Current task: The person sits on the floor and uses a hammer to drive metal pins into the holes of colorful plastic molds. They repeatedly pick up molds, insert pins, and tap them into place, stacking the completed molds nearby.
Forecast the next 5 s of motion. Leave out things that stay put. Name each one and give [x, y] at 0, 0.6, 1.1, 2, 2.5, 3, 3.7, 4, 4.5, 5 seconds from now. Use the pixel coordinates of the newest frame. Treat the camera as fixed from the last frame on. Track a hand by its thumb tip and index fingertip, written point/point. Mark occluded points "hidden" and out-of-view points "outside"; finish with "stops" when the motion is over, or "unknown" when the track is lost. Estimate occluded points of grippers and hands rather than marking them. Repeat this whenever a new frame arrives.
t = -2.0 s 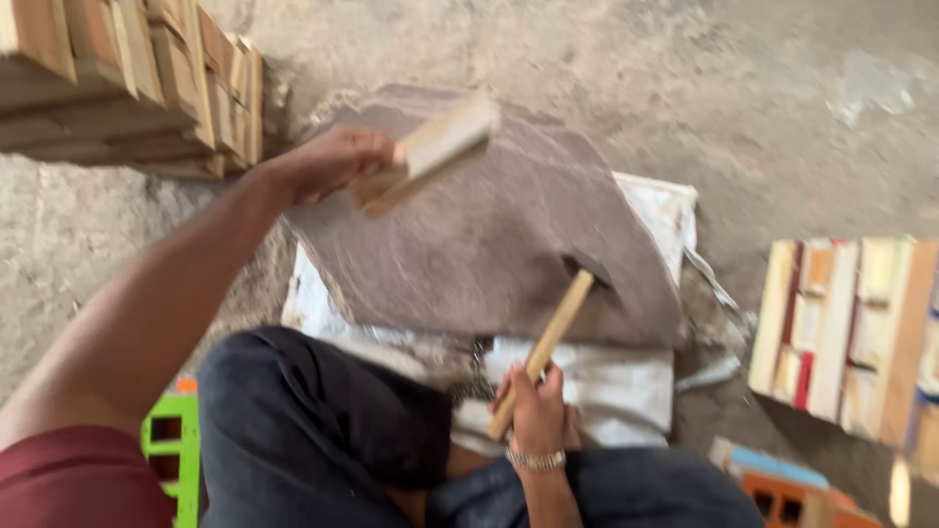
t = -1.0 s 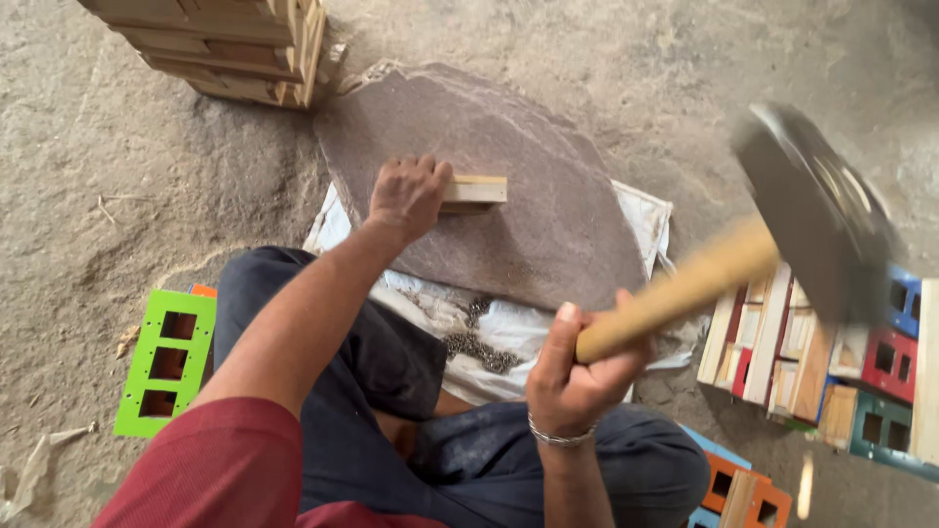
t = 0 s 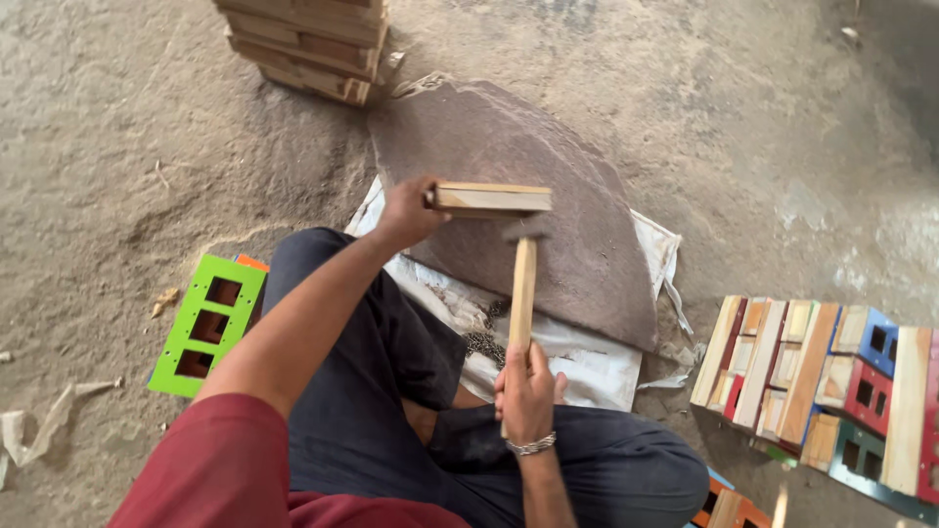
wooden-handled hammer: [522, 301] [490, 250] [577, 280] [555, 291] [562, 288] [546, 292] stops
open wooden box frame: [491, 201] [517, 207] [507, 210] [504, 214] [504, 214] [506, 215] [488, 219] stops
green three-hole plastic plate: [208, 326] [208, 326] [208, 326] [172, 266] [509, 209] [506, 208] [488, 213] stops
left hand: [453, 215]/[442, 189] [468, 221]/[465, 199] [477, 192]/[453, 141] [225, 306]/[134, 266] [495, 241]/[514, 167] [478, 238]/[449, 185] [440, 236]/[449, 159] [433, 227]/[451, 176] [457, 239]/[428, 177] [458, 237]/[447, 198]
right hand: [512, 343]/[505, 355] [490, 302]/[492, 306] [569, 299]/[565, 309] [527, 299]/[533, 308] [529, 310]/[571, 312] [527, 237]/[582, 219] [517, 263]/[533, 183] [525, 262]/[529, 193] [517, 256]/[569, 200] [511, 249]/[561, 207]

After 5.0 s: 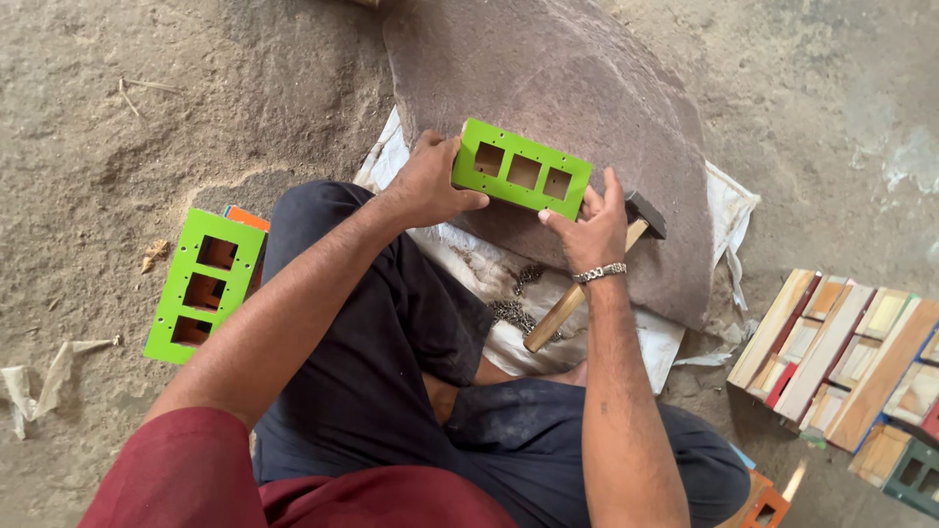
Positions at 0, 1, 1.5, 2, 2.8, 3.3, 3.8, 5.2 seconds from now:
wooden-handled hammer: [578, 290] [638, 299] [624, 292] [627, 287] [640, 276] [628, 255] [609, 239] [703, 285]
left hand: [482, 202]/[472, 149] [512, 311]/[507, 311] [529, 308]/[533, 305] [547, 165]/[550, 159] [554, 166]/[558, 160] [554, 165]/[559, 162] [554, 162]/[571, 121] [547, 145]/[558, 108]
right hand: [544, 217]/[610, 168] [617, 310]/[613, 293] [585, 298]/[579, 293] [576, 294]/[574, 286] [604, 291]/[591, 283] [569, 304]/[614, 273] [565, 288]/[605, 249] [610, 289]/[606, 284]

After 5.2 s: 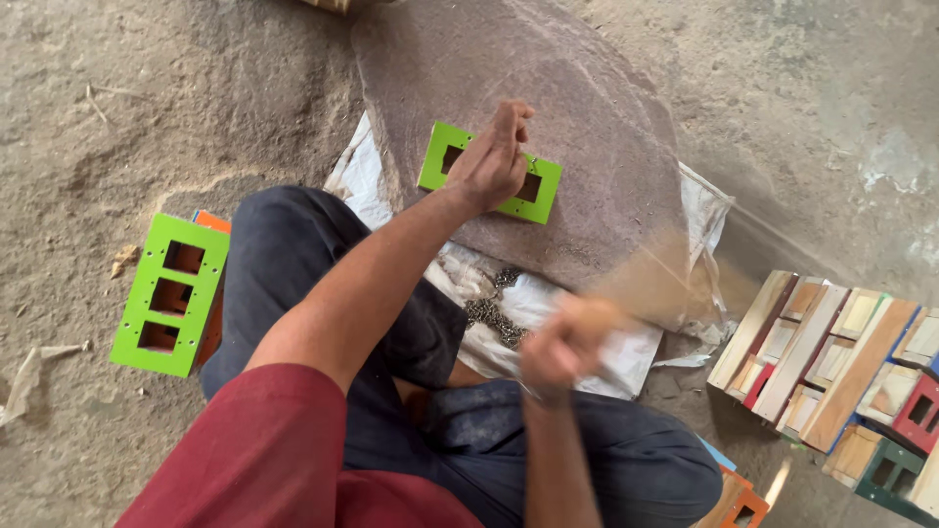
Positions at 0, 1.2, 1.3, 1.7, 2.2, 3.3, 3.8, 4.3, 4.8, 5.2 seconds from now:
wooden-handled hammer: [638, 286] [588, 291] [588, 290] [585, 290] [584, 290] [581, 283] [583, 287] [582, 296] [567, 265] [533, 235]
open wooden box frame: [490, 180] [492, 182] [492, 181] [511, 190] stops
green three-hole plastic plate: [490, 173] [493, 175] [492, 174] [513, 183] stops
left hand: [517, 147]/[526, 110] [433, 199]/[475, 112] [430, 196]/[474, 110] [443, 194]/[496, 117] [469, 215]/[514, 148] [508, 260]/[512, 250] [478, 156]/[485, 157] [489, 140]/[494, 137] [496, 148]/[500, 144] [498, 142]/[511, 114]
right hand: [569, 290]/[566, 286] [574, 304]/[587, 282] [575, 303]/[587, 282] [571, 301]/[586, 279] [570, 298]/[587, 275] [571, 286]/[579, 276] [571, 298]/[584, 278] [573, 305]/[588, 282] [530, 315]/[575, 281] [509, 289]/[547, 245]

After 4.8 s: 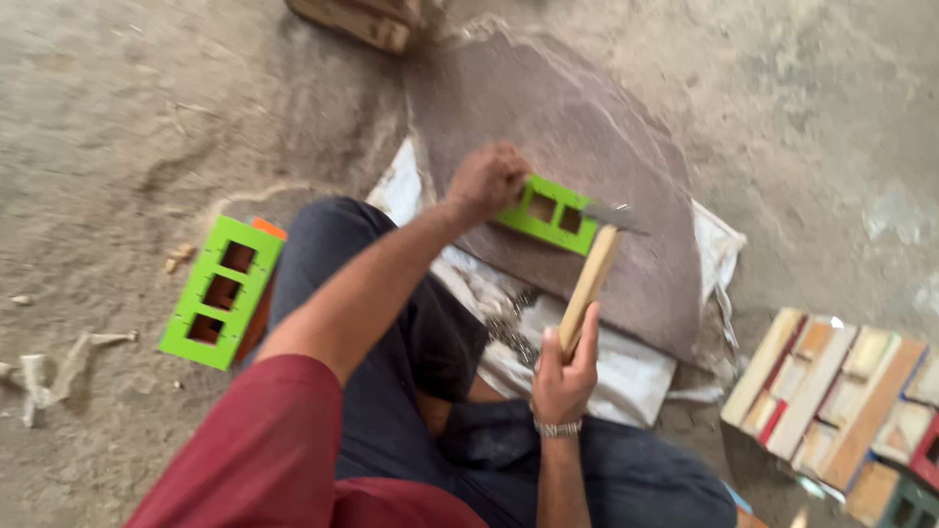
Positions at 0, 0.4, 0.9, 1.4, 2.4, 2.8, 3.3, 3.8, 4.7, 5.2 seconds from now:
wooden-handled hammer: [587, 286] [558, 255] [559, 238] [676, 209] [596, 272] [608, 323] [605, 315] [602, 320] [571, 302] [573, 307]
open wooden box frame: [541, 214] [541, 214] [541, 214] [541, 214] [541, 214] [527, 195] [514, 217] [506, 211] [493, 207] [493, 207]
green three-hole plastic plate: [541, 208] [541, 208] [541, 208] [541, 208] [541, 208] [527, 188] [516, 210] [507, 205] [493, 201] [493, 201]
left hand: [524, 178]/[527, 175] [526, 173]/[539, 149] [526, 176]/[529, 129] [513, 167]/[516, 119] [513, 168]/[525, 131] [514, 213]/[536, 143] [508, 259]/[560, 201] [522, 241]/[525, 170] [512, 342]/[508, 335] [527, 259]/[532, 252]
right hand: [551, 332]/[595, 302] [533, 305]/[571, 265] [536, 289]/[570, 248] [616, 287]/[665, 258] [564, 322]/[606, 294] [583, 335]/[623, 319] [578, 328]/[612, 312] [579, 330]/[616, 314] [545, 328]/[579, 298] [547, 329]/[584, 301]

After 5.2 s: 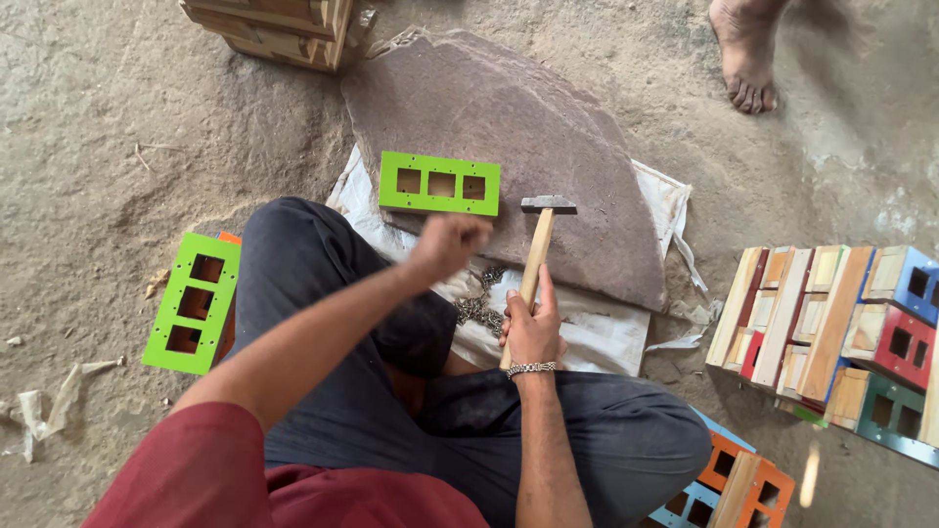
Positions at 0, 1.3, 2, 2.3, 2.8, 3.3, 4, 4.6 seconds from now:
wooden-handled hammer: [533, 271] [521, 241] [511, 218] [510, 222] [518, 211] [494, 219] [514, 236] [499, 222]
left hand: [485, 235]/[488, 228] [475, 170]/[481, 167] [475, 169]/[474, 129] [474, 169]/[472, 127] [464, 166]/[462, 120] [457, 163]/[459, 132] stops
right hand: [511, 295]/[544, 265] [503, 294]/[531, 257] [496, 272]/[519, 230] [497, 273]/[519, 232] [509, 259]/[539, 218] [497, 259]/[523, 227] [496, 289]/[522, 247] [490, 268]/[512, 227]

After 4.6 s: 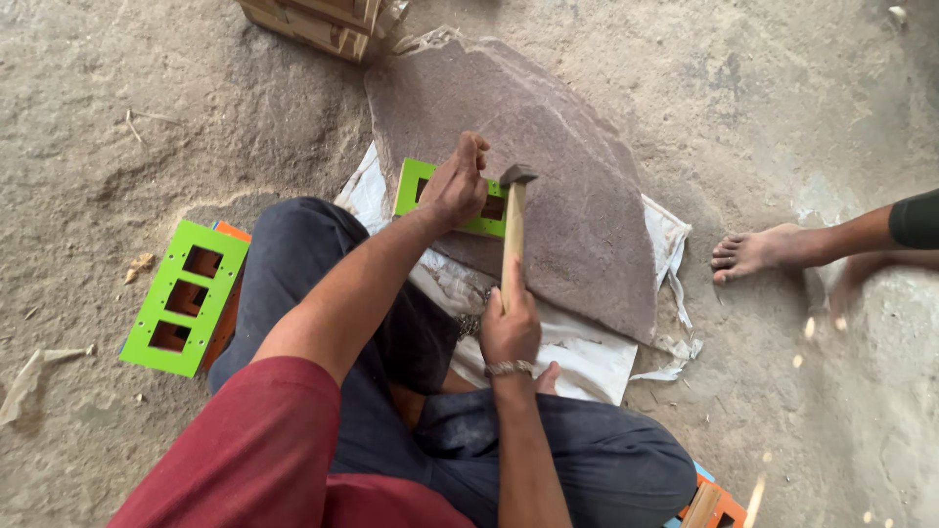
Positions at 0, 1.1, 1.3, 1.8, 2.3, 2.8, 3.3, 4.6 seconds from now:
wooden-handled hammer: [514, 246] [571, 317] [570, 317] [568, 320] [567, 320] [566, 322] [581, 311] [523, 258]
left hand: [477, 173]/[483, 145] [490, 271]/[523, 234] [477, 333]/[485, 321] [481, 335]/[481, 332] [493, 221]/[492, 220] [494, 182]/[501, 176] [496, 193]/[499, 191] [500, 193]/[497, 149]
right hand: [498, 290]/[526, 253] [555, 319]/[580, 313] [555, 320]/[579, 313] [552, 323]/[576, 313] [552, 321]/[576, 313] [551, 323]/[575, 316] [545, 326]/[588, 315] [507, 306]/[538, 268]

